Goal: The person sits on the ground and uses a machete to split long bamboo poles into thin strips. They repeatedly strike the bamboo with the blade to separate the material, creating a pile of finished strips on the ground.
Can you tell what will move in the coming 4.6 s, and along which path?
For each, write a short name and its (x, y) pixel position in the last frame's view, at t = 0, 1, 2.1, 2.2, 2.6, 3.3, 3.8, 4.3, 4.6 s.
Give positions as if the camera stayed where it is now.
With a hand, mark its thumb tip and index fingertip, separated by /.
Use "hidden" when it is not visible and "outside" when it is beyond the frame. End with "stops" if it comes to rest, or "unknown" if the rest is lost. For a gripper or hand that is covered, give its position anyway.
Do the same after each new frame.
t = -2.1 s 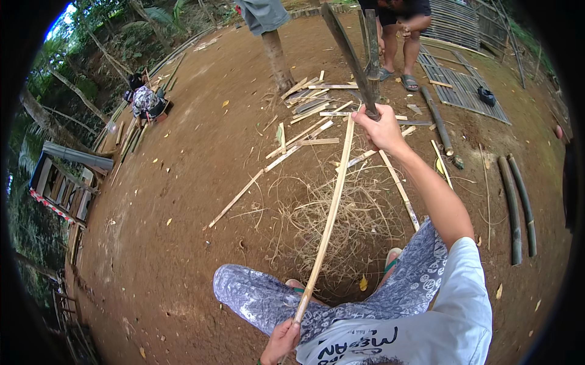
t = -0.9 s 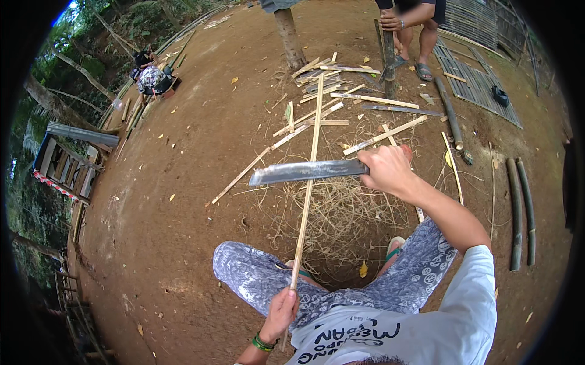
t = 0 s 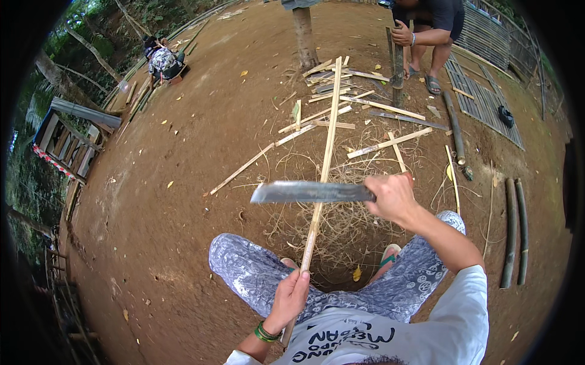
machete with reddish handle: (333, 193) (328, 200) (334, 199) (334, 205) (348, 168) (345, 167) (357, 160) (357, 152) (372, 123)
long shaved bamboo strip: (320, 199) (319, 192) (324, 197) (326, 196) (327, 205) (325, 204) (325, 211) (329, 215) (329, 215)
left hand: (306, 273)/(305, 289) (314, 253)/(315, 270) (312, 267)/(308, 281) (313, 269)/(309, 282) (311, 271)/(310, 283) (307, 278)/(303, 289) (306, 285)/(304, 294) (305, 296)/(304, 305) (301, 303)/(303, 310)
right hand: (370, 197)/(372, 192) (365, 201)/(366, 191) (371, 201)/(372, 195) (372, 197)/(373, 190) (378, 180)/(379, 175) (382, 174)/(381, 169) (385, 174)/(386, 170) (389, 158)/(391, 156) (398, 141)/(403, 139)

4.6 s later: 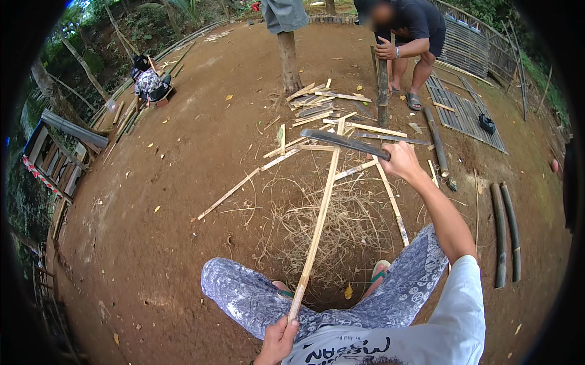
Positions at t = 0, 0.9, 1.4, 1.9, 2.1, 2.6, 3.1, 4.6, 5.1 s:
machete with reddish handle: (355, 145) (349, 143) (360, 118) (295, 202) (301, 233) (342, 202) (315, 257) (369, 117) (321, 151)
long shaved bamboo strip: (317, 237) (314, 215) (336, 204) (253, 181) (259, 227) (318, 205) (331, 180) (341, 164) (313, 173)
left hand: (296, 323)/(299, 330) (287, 291)/(291, 312) (324, 257)/(330, 262) (202, 138)/(267, 166) (231, 188)/(276, 214) (295, 253)/(306, 231) (325, 248)/(323, 227) (320, 265)/(319, 257) (313, 213)/(320, 200)
right hand: (381, 161)/(386, 159) (342, 178)/(338, 180) (340, 164)/(334, 155) (331, 216)/(322, 207) (337, 226)/(321, 214) (363, 210)/(358, 198) (344, 251)/(346, 246) (351, 167)/(347, 164) (328, 190)/(337, 194)

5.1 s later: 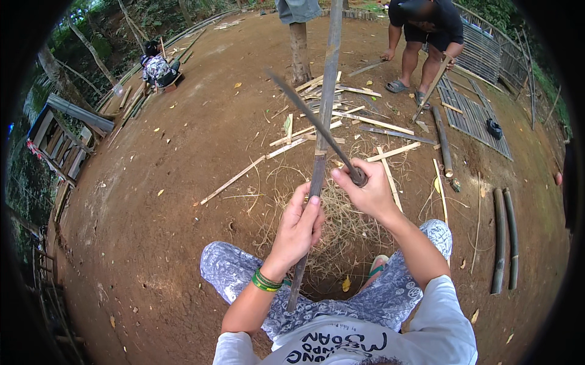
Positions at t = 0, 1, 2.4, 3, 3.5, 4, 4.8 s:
machete with reddish handle: (329, 139) (334, 143) (363, 113) (295, 236) (299, 196) (324, 161) (333, 141)
long shaved bamboo strip: (320, 160) (316, 199) (308, 222) (300, 214) (294, 218) (303, 221) (285, 227)
left hand: (317, 199)/(325, 187) (305, 242)/(317, 242) (290, 285)/(300, 285) (290, 237)/(297, 256) (286, 236)/(296, 257) (287, 252)/(295, 274) (272, 260)/(296, 269)
right hand: (333, 177)/(342, 182) (366, 159)/(367, 162) (386, 140)/(387, 143) (332, 227)/(333, 221) (336, 205)/(339, 203) (354, 178)/(355, 177) (359, 169)/(361, 174)

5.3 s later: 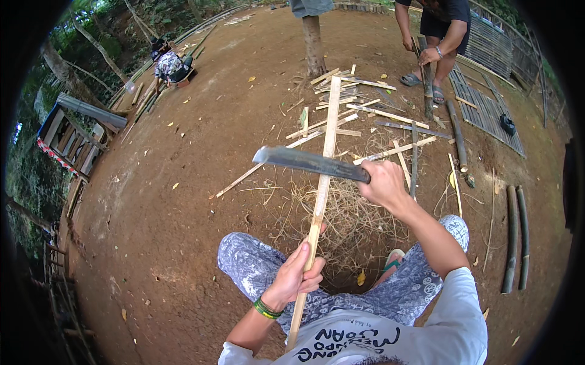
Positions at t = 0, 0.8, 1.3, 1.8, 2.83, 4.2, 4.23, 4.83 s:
machete with reddish handle: (327, 166) (352, 140) (317, 202) (326, 181) (360, 137) (338, 184) (353, 142) (358, 125)
long shaved bamboo strip: (318, 214) (316, 217) (315, 197) (314, 212) (323, 232) (324, 222) (324, 223) (307, 228)
left hand: (305, 243)/(322, 230) (300, 262)/(321, 253) (303, 239)/(322, 233) (302, 252)/(321, 252) (304, 277)/(319, 281) (303, 274)/(311, 286) (303, 276)/(311, 288) (292, 269)/(299, 287)
right hand: (363, 178)/(366, 178) (386, 162)/(387, 165) (361, 200)/(361, 194) (368, 190)/(367, 185) (394, 146)/(396, 142) (383, 172)/(385, 170) (386, 165)/(389, 164) (393, 151)/(391, 153)

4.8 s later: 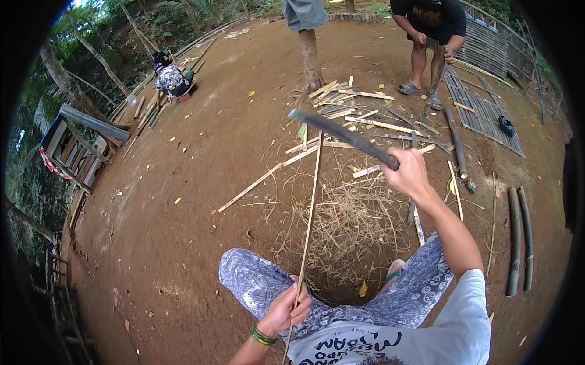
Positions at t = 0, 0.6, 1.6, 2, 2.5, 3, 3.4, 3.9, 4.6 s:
machete with reddish handle: (355, 140) (346, 161) (312, 252) (313, 253) (320, 239) (314, 240) (319, 229) (342, 169) (323, 212)
long shaved bamboo strip: (307, 242) (322, 241) (306, 225) (312, 226) (310, 225) (307, 222) (313, 224) (323, 239) (314, 238)
left hand: (292, 282)/(300, 299) (302, 282)/(308, 300) (300, 256)/(307, 274) (303, 259)/(311, 278) (297, 260)/(306, 277) (298, 259)/(308, 277) (301, 265)/(309, 284) (304, 285)/(308, 304) (302, 281)/(309, 299)
right hand: (389, 164)/(388, 166) (382, 181)/(383, 179) (351, 244)/(353, 234) (354, 240)/(355, 233) (360, 231)/(360, 221) (359, 234)/(358, 225) (361, 218)/(362, 214) (380, 183)/(380, 186) (366, 219)/(365, 213)

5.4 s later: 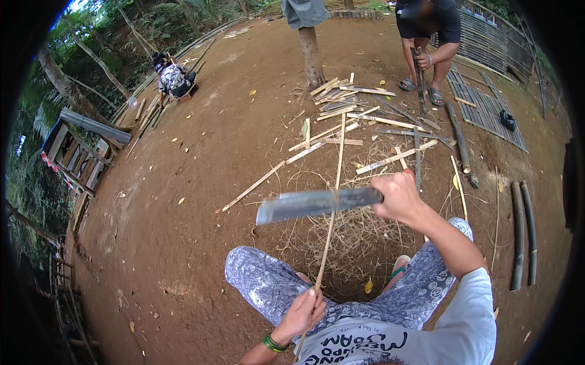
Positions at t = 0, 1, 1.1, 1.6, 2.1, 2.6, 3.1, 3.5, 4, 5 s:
machete with reddish handle: (335, 200) (380, 206) (378, 219) (372, 229) (367, 238) stops
long shaved bamboo strip: (328, 237) (294, 240) (291, 242) (299, 230) (298, 187) (498, 165) (476, 205) (470, 195) stops
wide bamboo strip with dark green skin: (418, 169) (418, 169) (418, 169) (418, 169) (418, 169) (418, 169) (418, 169) (426, 164) (427, 162) (378, 173)
left hand: (311, 288)/(315, 307) (292, 281)/(289, 299) (291, 279)/(288, 298) (290, 253)/(298, 273) (282, 148)/(292, 144) (333, 191)/(335, 186) (328, 242)/(326, 238) (333, 253)/(329, 248) (336, 255)/(332, 249) (355, 249)/(346, 217)
right hand: (377, 195)/(378, 194) (383, 218)/(390, 217) (381, 232)/(388, 231) (373, 240)/(381, 237) (314, 264)/(301, 261) (488, 232)/(486, 228) (474, 246)/(481, 246) (413, 220)/(418, 208) (414, 217)/(422, 208) (382, 216)/(376, 217)

